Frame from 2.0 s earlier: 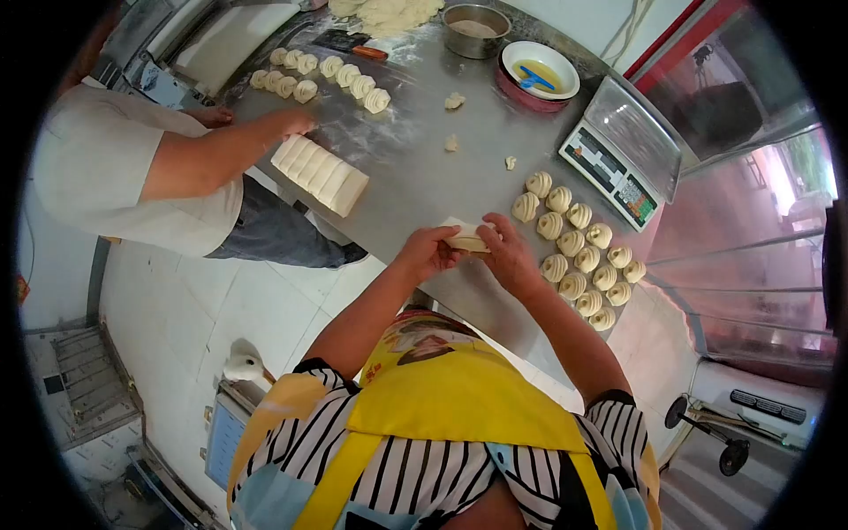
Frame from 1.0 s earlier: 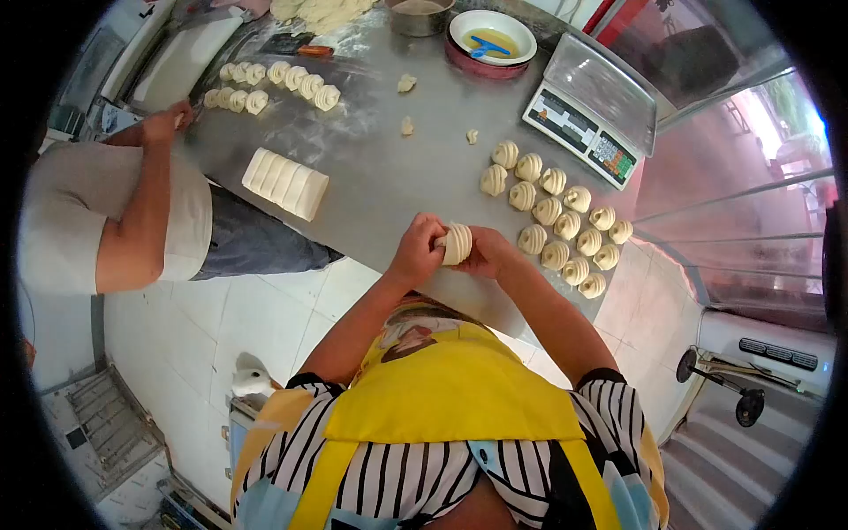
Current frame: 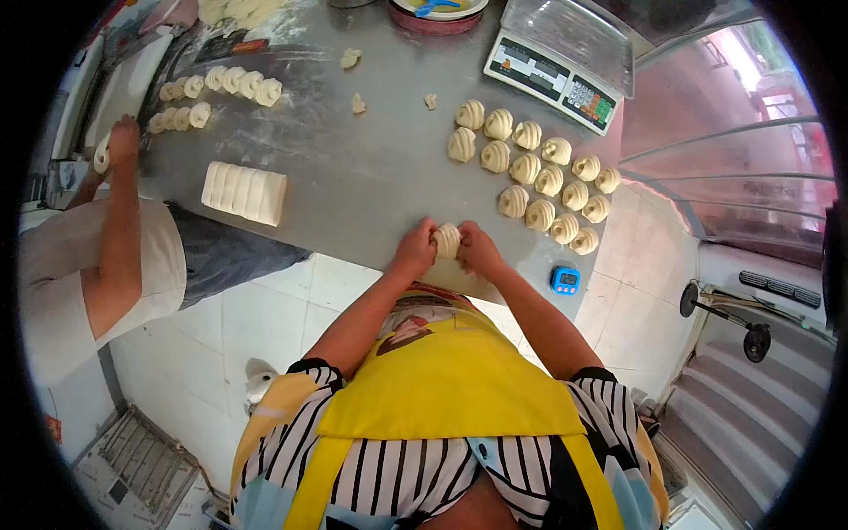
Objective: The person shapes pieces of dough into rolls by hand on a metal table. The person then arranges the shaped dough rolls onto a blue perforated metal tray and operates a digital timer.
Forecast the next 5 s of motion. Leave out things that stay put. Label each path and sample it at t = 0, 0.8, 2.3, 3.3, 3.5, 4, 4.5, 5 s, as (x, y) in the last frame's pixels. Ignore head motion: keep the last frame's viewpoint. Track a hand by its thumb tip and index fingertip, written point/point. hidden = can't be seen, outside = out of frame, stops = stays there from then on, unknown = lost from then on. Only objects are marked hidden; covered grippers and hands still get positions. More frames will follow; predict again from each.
twisted dough roll: (447, 240) (447, 235) hidden (482, 193) stops
twisted dough roll: (273, 199) (273, 199) (269, 202) (396, 269) (389, 299) (374, 218) (398, 222) (410, 231)
left hand: (437, 235)/(432, 228) (434, 231)/(428, 228) (346, 246)/(353, 241) (386, 240)/(412, 264) (395, 268)/(406, 296) (358, 211)/(364, 198) (385, 215)/(384, 212) (400, 240)/(403, 226)
right hand: (457, 247)/(458, 236) (462, 235)/(464, 226) (263, 200)/(273, 185) (414, 260)/(400, 249) (415, 275)/(404, 260) (389, 223)/(385, 206) (414, 235)/(410, 210) (416, 239)/(413, 226)

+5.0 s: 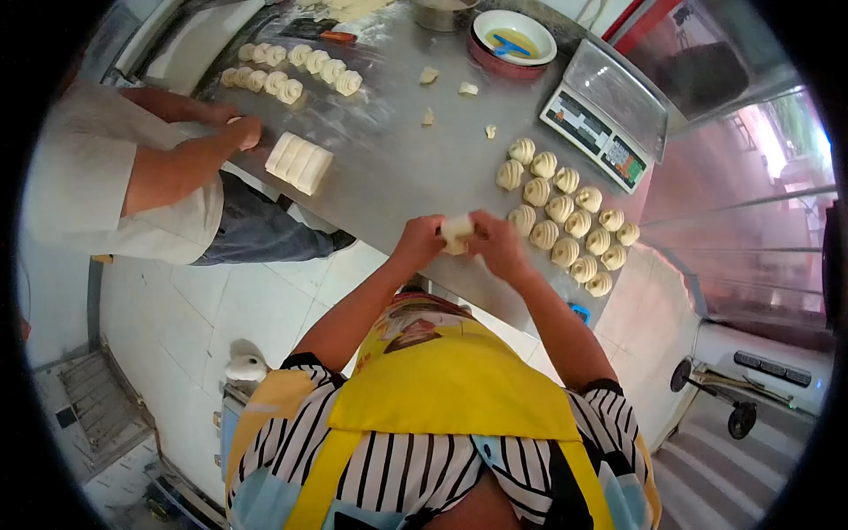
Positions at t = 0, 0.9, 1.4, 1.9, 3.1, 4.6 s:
twisted dough roll: (457, 233) (462, 238) (463, 248) (466, 253) (467, 258) (498, 205)
left hand: (445, 240)/(451, 229) (456, 241)/(455, 234) (455, 251)/(455, 241) (452, 259)/(455, 243) (456, 253)/(452, 252) (490, 199)/(487, 198)
right hand: (464, 239)/(463, 227) (475, 231)/(468, 240) (475, 248)/(473, 254) (473, 258)/(476, 258) (476, 265)/(481, 250) (520, 270)/(522, 271)

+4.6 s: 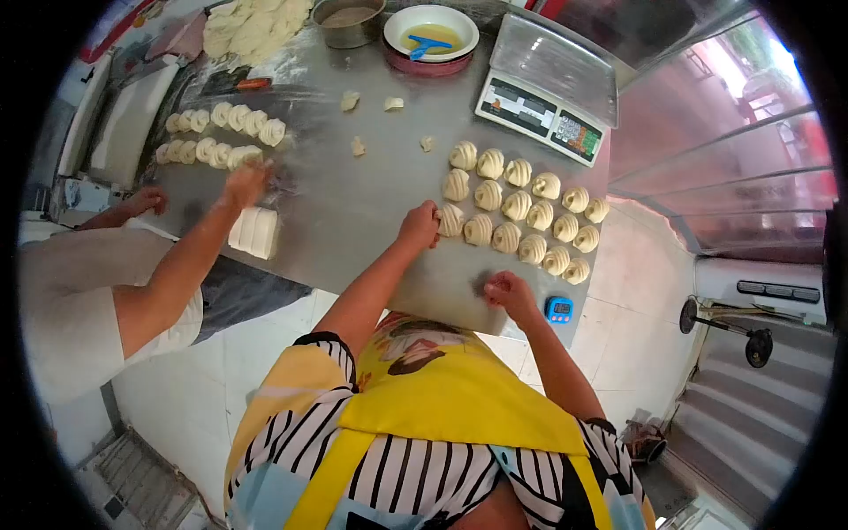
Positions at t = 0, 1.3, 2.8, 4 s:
twisted dough roll: (265, 235) (334, 245) (379, 318) (397, 299)
left hand: (440, 217)/(437, 215) (336, 248)/(352, 243) (371, 304)/(384, 292) (382, 280)/(381, 279)
right hand: (485, 284)/(488, 284) (340, 245)/(346, 236) (407, 189)/(406, 166) (409, 330)/(394, 311)

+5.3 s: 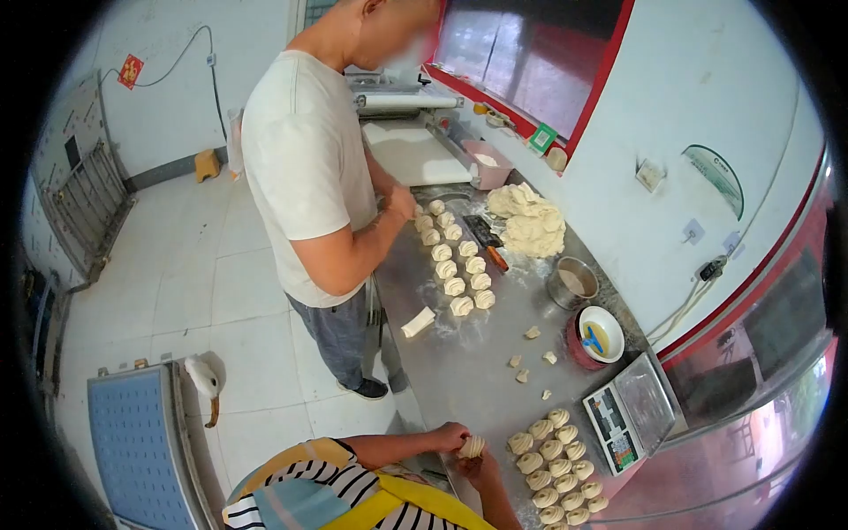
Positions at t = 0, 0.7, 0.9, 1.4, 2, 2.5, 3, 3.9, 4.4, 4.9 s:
twisted dough roll: (470, 447) (461, 452) (461, 452) (459, 451) (470, 447) (508, 425) stops
left hand: (465, 444)/(467, 441) (460, 449)/(467, 441) (461, 447)/(464, 440) (457, 445)/(456, 437) (468, 433)/(467, 429) (490, 418)/(490, 411) (433, 392)/(427, 393) (455, 396)/(452, 392) (460, 401)/(459, 394) (495, 433)/(523, 411)
right hand: (477, 448)/(468, 447) (468, 457)/(473, 453) (471, 459)/(476, 454) (468, 457)/(473, 453) (479, 456)/(485, 453) (481, 476)/(481, 476) (452, 428)/(453, 430) (477, 454)/(477, 461) (505, 494)/(516, 490) (530, 519)/(558, 504)

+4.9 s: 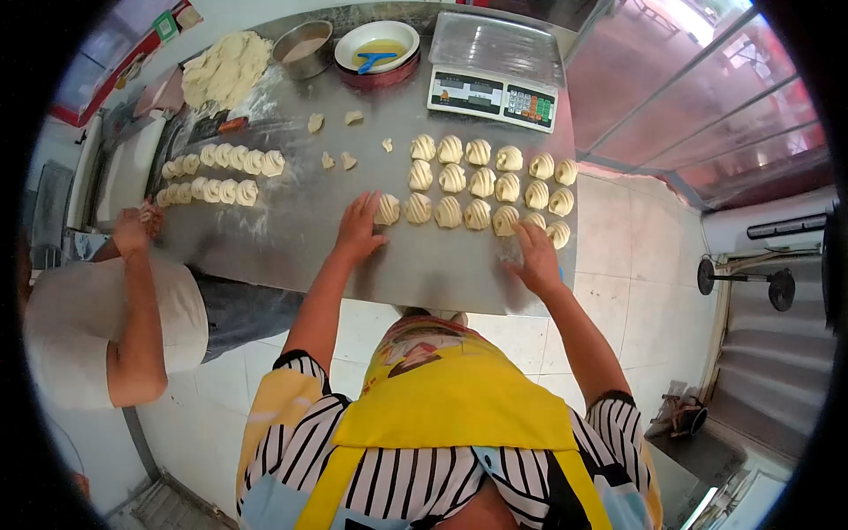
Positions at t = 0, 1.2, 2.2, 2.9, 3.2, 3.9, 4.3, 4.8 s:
twisted dough roll: (448, 212) (407, 226) (406, 224) (407, 224) (407, 227) hidden hidden hidden
twisted dough roll: (417, 208) (384, 225) (383, 223) (389, 225) hidden hidden hidden hidden
twisted dough roll: (387, 209) hidden (360, 224) hidden hidden hidden hidden hidden
row of dough rolls: (461, 213) (400, 226) (406, 225) (426, 224) (420, 226) (438, 399) (450, 489) outside
left hand: (382, 236)/(374, 192) (377, 243)/(375, 208) (458, 247)/(463, 211) (400, 244)/(397, 195) (398, 243)/(404, 202) (446, 426)/(434, 408) (467, 505)/(460, 490) outside/(424, 529)
right hand: (512, 264)/(517, 227) (423, 247)/(434, 214) (538, 250)/(540, 206) (475, 253)/(469, 204) (457, 250)/(441, 204) (444, 379)/(432, 375) (438, 486)/(440, 481) outside

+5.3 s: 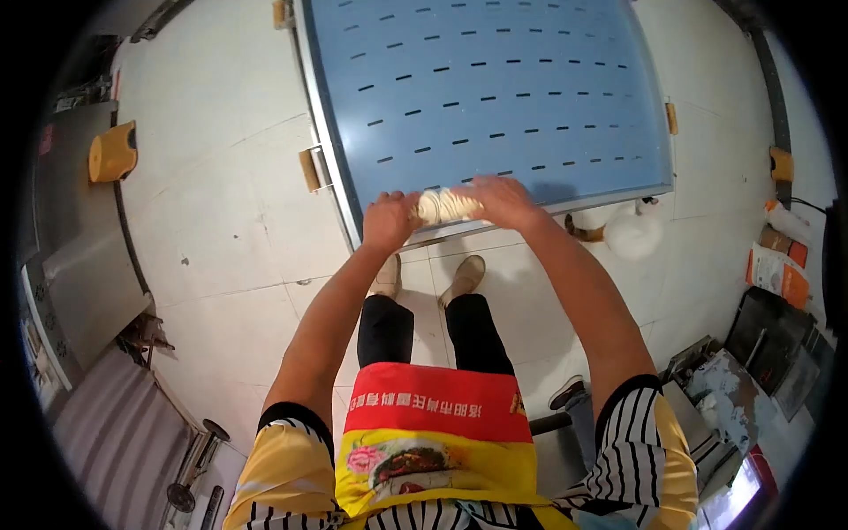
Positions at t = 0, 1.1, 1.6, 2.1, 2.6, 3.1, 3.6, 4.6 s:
row of dough rolls: (444, 207) (457, 181) stops
left hand: (420, 224)/(417, 194) (456, 345)/(463, 335) (468, 457)/(490, 443) outside outside outside outside outside
right hand: (473, 217)/(455, 192) (445, 485)/(467, 481) outside/(458, 528) outside outside outside outside outside

